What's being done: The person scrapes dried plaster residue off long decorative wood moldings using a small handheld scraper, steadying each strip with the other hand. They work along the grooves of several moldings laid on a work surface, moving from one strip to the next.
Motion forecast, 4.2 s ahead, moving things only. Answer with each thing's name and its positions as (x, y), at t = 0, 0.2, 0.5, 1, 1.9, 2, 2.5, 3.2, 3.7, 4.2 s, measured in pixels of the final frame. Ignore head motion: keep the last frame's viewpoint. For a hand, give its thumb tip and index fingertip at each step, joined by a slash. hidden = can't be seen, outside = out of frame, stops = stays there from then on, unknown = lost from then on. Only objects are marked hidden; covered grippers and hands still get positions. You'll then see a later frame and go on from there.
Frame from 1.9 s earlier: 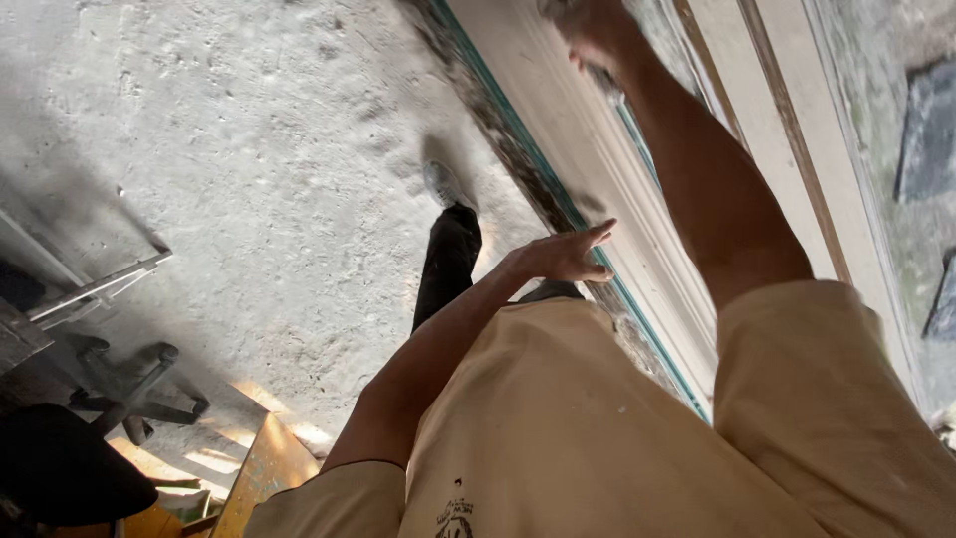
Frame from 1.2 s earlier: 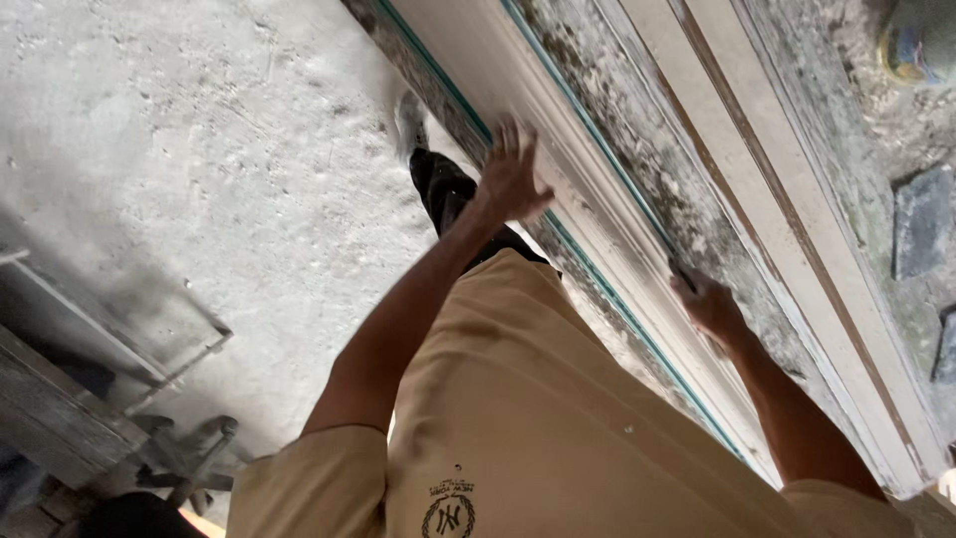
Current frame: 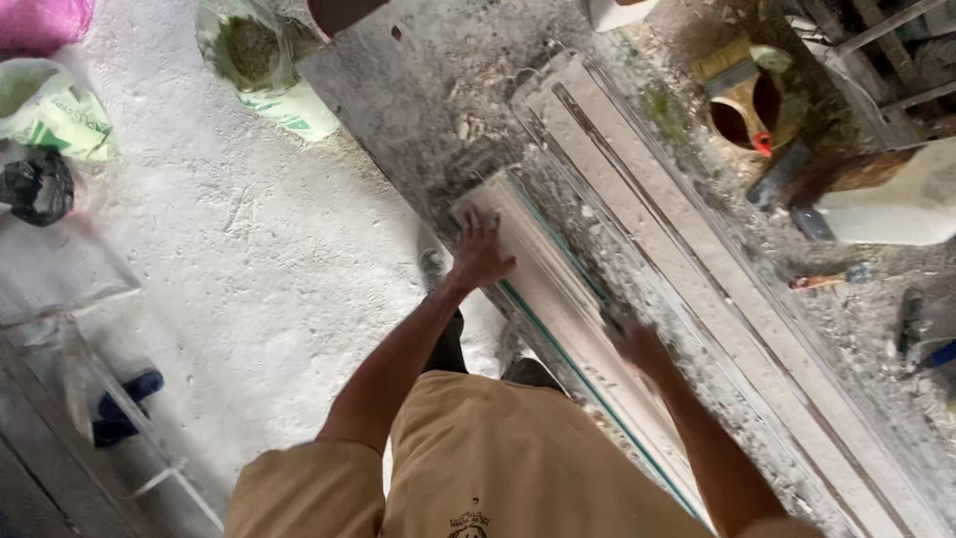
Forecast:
dark metal scraper: (617, 318) (519, 211) (535, 251) (556, 275) (505, 317) (526, 354) (495, 284) (707, 536) (594, 410) outside
left hand: (517, 259)/(496, 206) (513, 284)/(503, 226) (499, 296)/(499, 239) (481, 301)/(481, 247) (436, 276)/(464, 255) (435, 271)/(465, 248) (423, 263)/(453, 240) (517, 409)/(562, 371) (502, 388)/(552, 355) (593, 481)/(634, 447)
right hand: (603, 328)/(607, 312) (502, 213)/(505, 191) (518, 247)/(526, 227) (554, 276)/(545, 251) (530, 298)/(525, 290) (564, 347)/(552, 343) (514, 284)/(514, 288) outside/(737, 534) (632, 428)/(628, 427) outside

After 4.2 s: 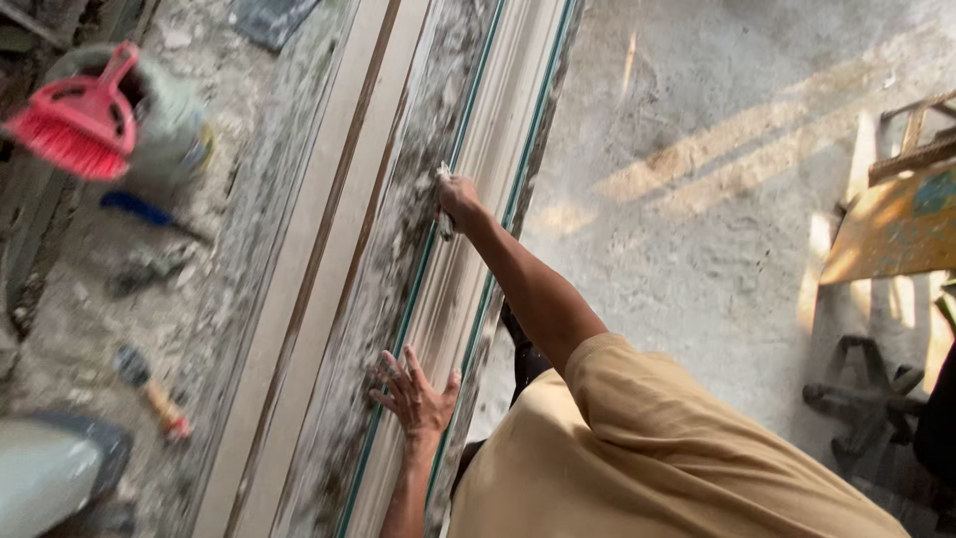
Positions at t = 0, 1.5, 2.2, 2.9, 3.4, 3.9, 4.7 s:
dark metal scraper: (445, 202) (507, 1) (465, 124) outside outside outside outside
left hand: (455, 374)/(404, 347) (511, 179)/(467, 155) (511, 178)/(459, 158) (543, 54)/(486, 36) (542, 64)/(482, 49) (543, 58)/(484, 41) (545, 53)/(487, 39)
right hand: (434, 167)/(429, 183) outside (468, 89)/(474, 85) outside outside outside outside

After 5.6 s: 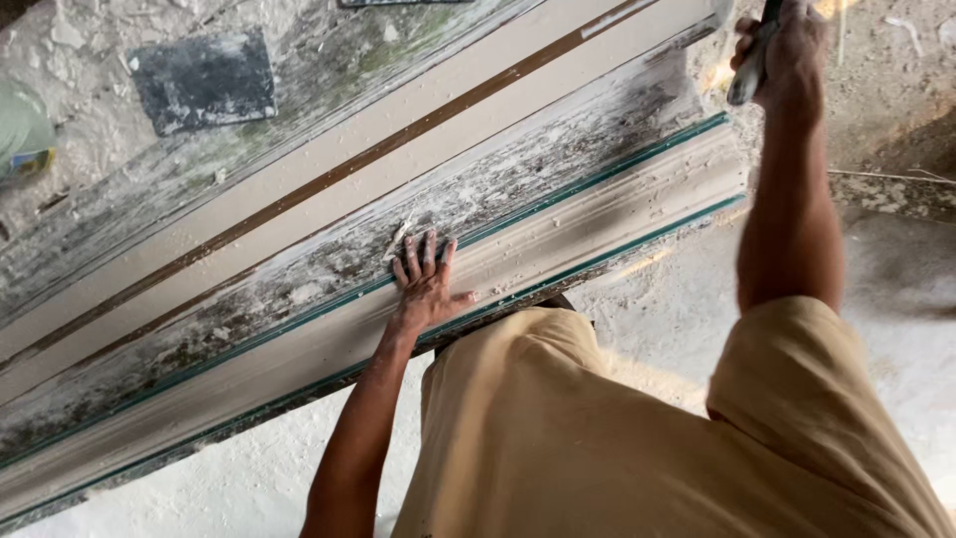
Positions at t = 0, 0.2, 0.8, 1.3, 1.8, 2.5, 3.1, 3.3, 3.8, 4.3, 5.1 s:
dark metal scraper: (756, 57) (692, 78) (358, 227) (352, 203) (191, 304) (500, 210) (496, 191) (451, 201) (188, 293) (21, 402) (174, 329)
left hand: (476, 300)/(451, 242) (478, 297)/(452, 240) (452, 278)/(422, 246) (334, 321)/(298, 306) (242, 397)/(208, 392) (286, 362)/(263, 348) (292, 361)/(272, 346) (282, 364)/(259, 349) (212, 380)/(185, 372) (139, 432)/(110, 427) (157, 338)/(125, 325)
right hand: outside (701, 71)/(708, 73) (375, 232)/(351, 215) (350, 211)/(339, 186) (177, 329)/(177, 302) (479, 184)/(480, 196) (489, 193)/(495, 173) (442, 211)/(434, 192) (199, 297)/(176, 279) outside (166, 341)/(167, 332)

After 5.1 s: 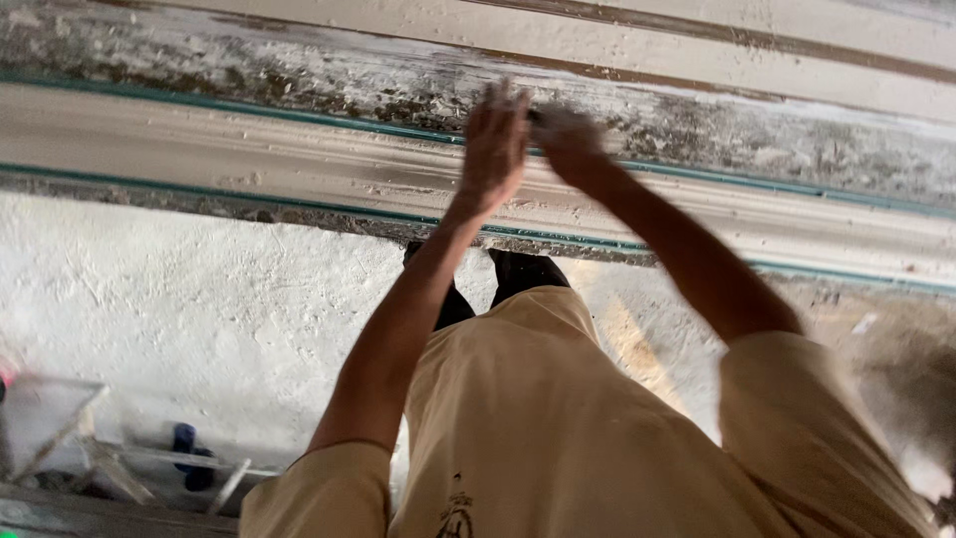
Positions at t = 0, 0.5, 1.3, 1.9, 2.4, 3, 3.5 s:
dark metal scraper: (541, 120) (620, 118) (274, 48) outside (238, 86) outside (4, 56)
left hand: (525, 117)/(527, 78) (364, 136)/(330, 102) (210, 136)/(156, 95) (19, 14)/outside outside (23, 78)/outside outside
right hand: (523, 125)/(518, 116) (621, 117)/(626, 120) (286, 64)/(311, 64) (40, 42)/(33, 9) (240, 108)/(225, 78) outside (30, 62)/(29, 60)

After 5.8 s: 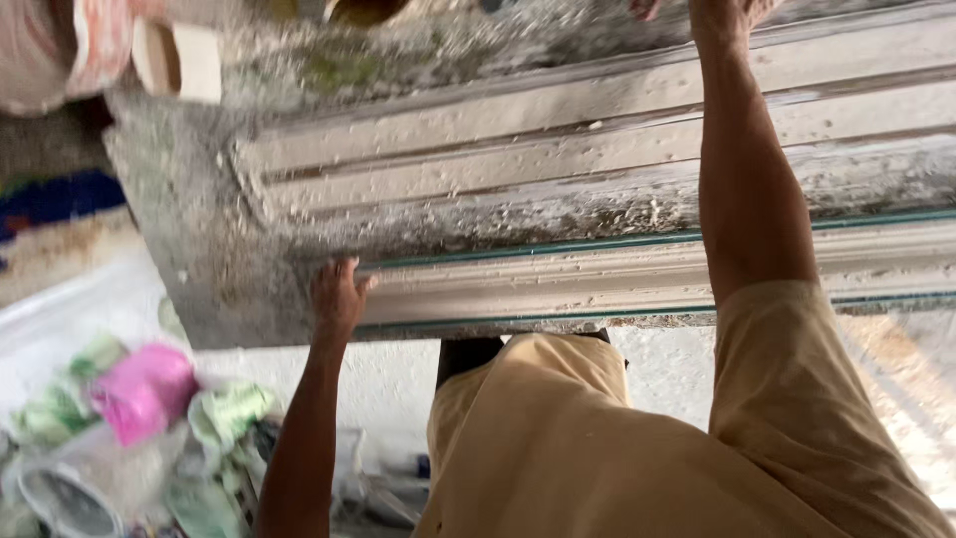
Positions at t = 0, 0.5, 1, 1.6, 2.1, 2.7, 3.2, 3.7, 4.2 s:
putty knife with red-tipped wooden handle: (647, 7) (653, 13) (327, 257) (305, 249) (287, 248) (36, 309) (6, 397) outside outside
left hand: (373, 280)/(355, 260) (352, 246)/(332, 237) (293, 184)/(293, 183) (343, 174)/(340, 181) (338, 166)/(322, 152) (97, 252)/(133, 244) (97, 327)/(116, 325) (47, 341)/(71, 339) (60, 339)/(77, 340)

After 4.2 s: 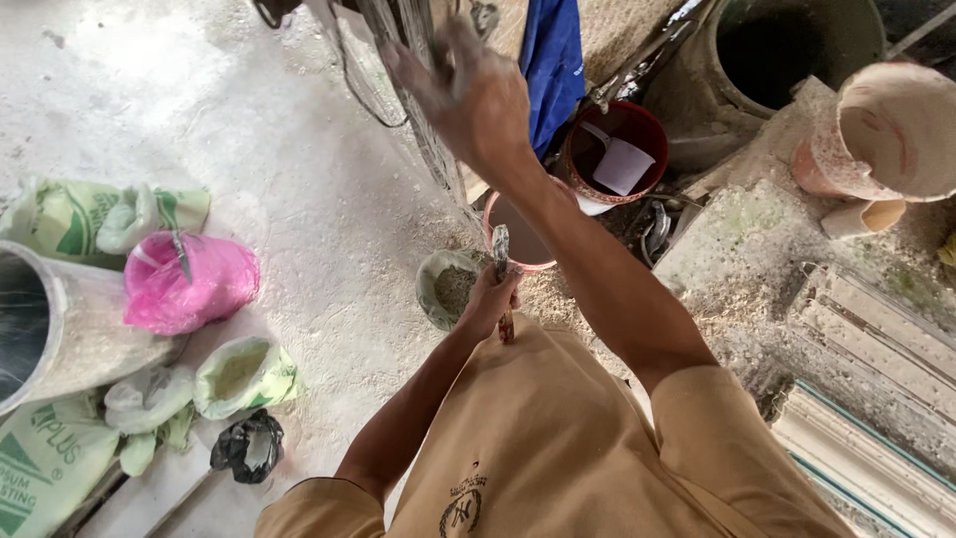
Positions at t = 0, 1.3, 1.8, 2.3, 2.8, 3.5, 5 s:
putty knife with red-tipped wooden handle: (502, 281) (505, 277) (574, 281) (755, 381) (740, 386) (732, 372) (743, 377)
left hand: (521, 267)/(515, 276) (520, 269)/(517, 275) (584, 273)/(597, 282) (749, 331)/(720, 302) (727, 339)/(711, 341) (750, 348)/(741, 346) (724, 364)/(706, 367)
right hand: (404, 56)/(435, 46) outside (613, 266)/(676, 241) (739, 396)/(760, 381) (733, 394)/(740, 370) (727, 391)/(731, 370) (742, 387)/(735, 369)

